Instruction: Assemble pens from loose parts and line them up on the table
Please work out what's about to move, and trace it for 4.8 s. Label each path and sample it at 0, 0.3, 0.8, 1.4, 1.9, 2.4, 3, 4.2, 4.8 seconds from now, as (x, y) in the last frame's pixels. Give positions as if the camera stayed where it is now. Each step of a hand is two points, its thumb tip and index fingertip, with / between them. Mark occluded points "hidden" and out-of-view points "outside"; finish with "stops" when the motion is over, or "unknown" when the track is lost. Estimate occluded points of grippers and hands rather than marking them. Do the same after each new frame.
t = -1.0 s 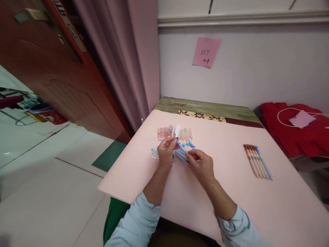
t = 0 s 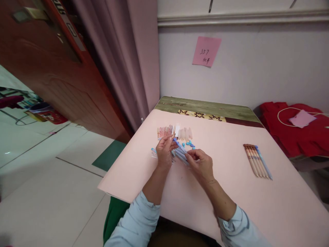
blue pen: (181, 148) (182, 149) (185, 147) (277, 155) (269, 158) (268, 161) stops
left hand: (172, 138)/(172, 136) (175, 140)/(174, 140) (176, 140)/(171, 135) (149, 153)/(146, 149) (150, 152)/(147, 150) (149, 154)/(148, 152) (148, 156)/(147, 154) (151, 146)/(154, 142) (149, 146)/(152, 144)
right hand: (187, 154)/(187, 155) (187, 154)/(187, 155) (187, 155)/(187, 154) (275, 160)/(276, 163) (270, 159)/(270, 162) (269, 158)/(270, 161) (197, 147)/(195, 147) (197, 148)/(196, 149) (192, 156)/(192, 158)

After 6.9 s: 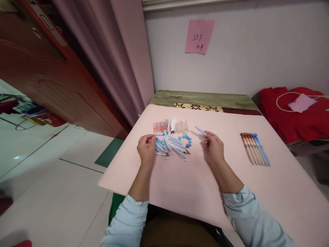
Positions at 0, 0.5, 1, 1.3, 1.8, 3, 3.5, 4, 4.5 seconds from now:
light blue pen barrel: (203, 132) (198, 135) (197, 135) (196, 137) (189, 139) (179, 150) (178, 147) (198, 138) (199, 140)
white ink refill: (162, 154) (161, 156) (160, 158) (159, 160) (159, 161) (170, 153) hidden hidden hidden
left hand: (155, 138)/(155, 138) (164, 151)/(168, 155) (167, 150)/(168, 153) (159, 157)/(161, 158) (158, 158)/(160, 161) (166, 152)/(169, 154) (166, 142)/(171, 135) (162, 148)/(164, 141) (153, 148)/(153, 143)
right hand: (206, 136)/(205, 132) (205, 134)/(203, 133) (203, 135)/(202, 134) (202, 135)/(200, 135) (195, 139)/(195, 138) (187, 147)/(185, 147) (182, 152)/(180, 152) (197, 140)/(198, 139) (203, 143)/(203, 144)

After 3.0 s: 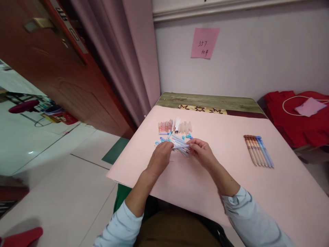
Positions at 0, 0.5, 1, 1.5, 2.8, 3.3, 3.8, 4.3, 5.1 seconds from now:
light blue pen barrel: (182, 146) (182, 144) (201, 136) (202, 139) (200, 158) (206, 151) (206, 149) (206, 149) (203, 147)
left hand: (170, 148)/(173, 151) (170, 138)/(175, 132) (167, 144)/(169, 138) (158, 144)/(158, 140) (164, 149)/(165, 150) (162, 148)/(163, 149) (159, 147)/(159, 145) (149, 147)/(141, 140) (151, 147)/(144, 139)
right hand: (189, 144)/(187, 145) (185, 149)/(183, 149) (200, 138)/(200, 138) (206, 143)/(206, 144) (200, 160)/(202, 159) (206, 153)/(210, 154) (207, 140)/(211, 145) (205, 140)/(206, 143) (203, 147)/(208, 152)

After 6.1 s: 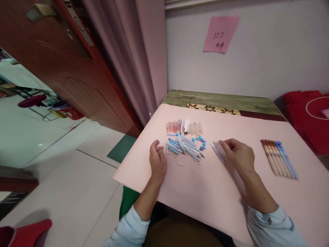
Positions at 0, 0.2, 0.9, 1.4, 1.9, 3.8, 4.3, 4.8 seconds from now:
translucent pen top with blue end: (172, 134) (172, 134) (173, 133) (172, 134) (165, 141) hidden (152, 146) (153, 143)
left hand: (160, 149)/(158, 141) (161, 148)/(159, 140) (170, 135)/(172, 134) (169, 136)/(170, 135) (164, 144)/(164, 144) unknown
right hand: (222, 142)/(224, 147) (223, 142)/(225, 146) (224, 144)/(228, 151) (218, 151)/(220, 155) (220, 143)/(222, 149) (227, 135)/(224, 138) (227, 136)/(225, 140) (218, 139)/(220, 145)

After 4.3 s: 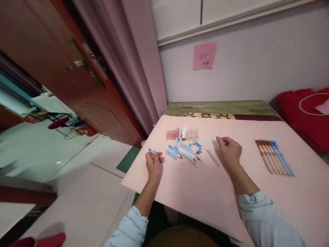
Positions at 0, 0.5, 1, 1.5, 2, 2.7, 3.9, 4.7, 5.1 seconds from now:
light blue pen barrel: (212, 156) (212, 156) (210, 151) (208, 147) (210, 150) stops
translucent pen top with blue end: (153, 152) (153, 149) (155, 149) (160, 148) (159, 148) (155, 150) (158, 154) stops
left hand: (157, 152)/(155, 154) (157, 151)/(156, 151) (158, 150)/(157, 152) (162, 151)/(160, 150) (161, 152)/(160, 150) (159, 152)/(157, 152) (160, 156)/(163, 155) (162, 157)/(164, 155) (160, 156)/(162, 157)
right hand: (218, 138)/(218, 143) (211, 142)/(214, 148) (212, 154)/(216, 157) (209, 150)/(214, 154) (212, 145)/(214, 149) (200, 152)/(199, 153) (183, 164)/(184, 164) (164, 160)/(165, 160) (186, 159)/(189, 166)

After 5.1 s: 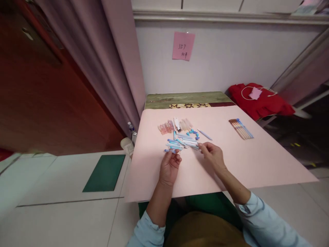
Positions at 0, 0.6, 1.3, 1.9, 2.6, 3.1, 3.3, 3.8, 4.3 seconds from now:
right hand: (199, 145)/(200, 151) (207, 151)/(208, 156) (208, 151)/(209, 157) (193, 148)/(191, 148) (196, 143)/(194, 144) (183, 151)/(184, 154) (182, 152)/(182, 153) (182, 145)/(185, 148) (208, 135)/(209, 136)

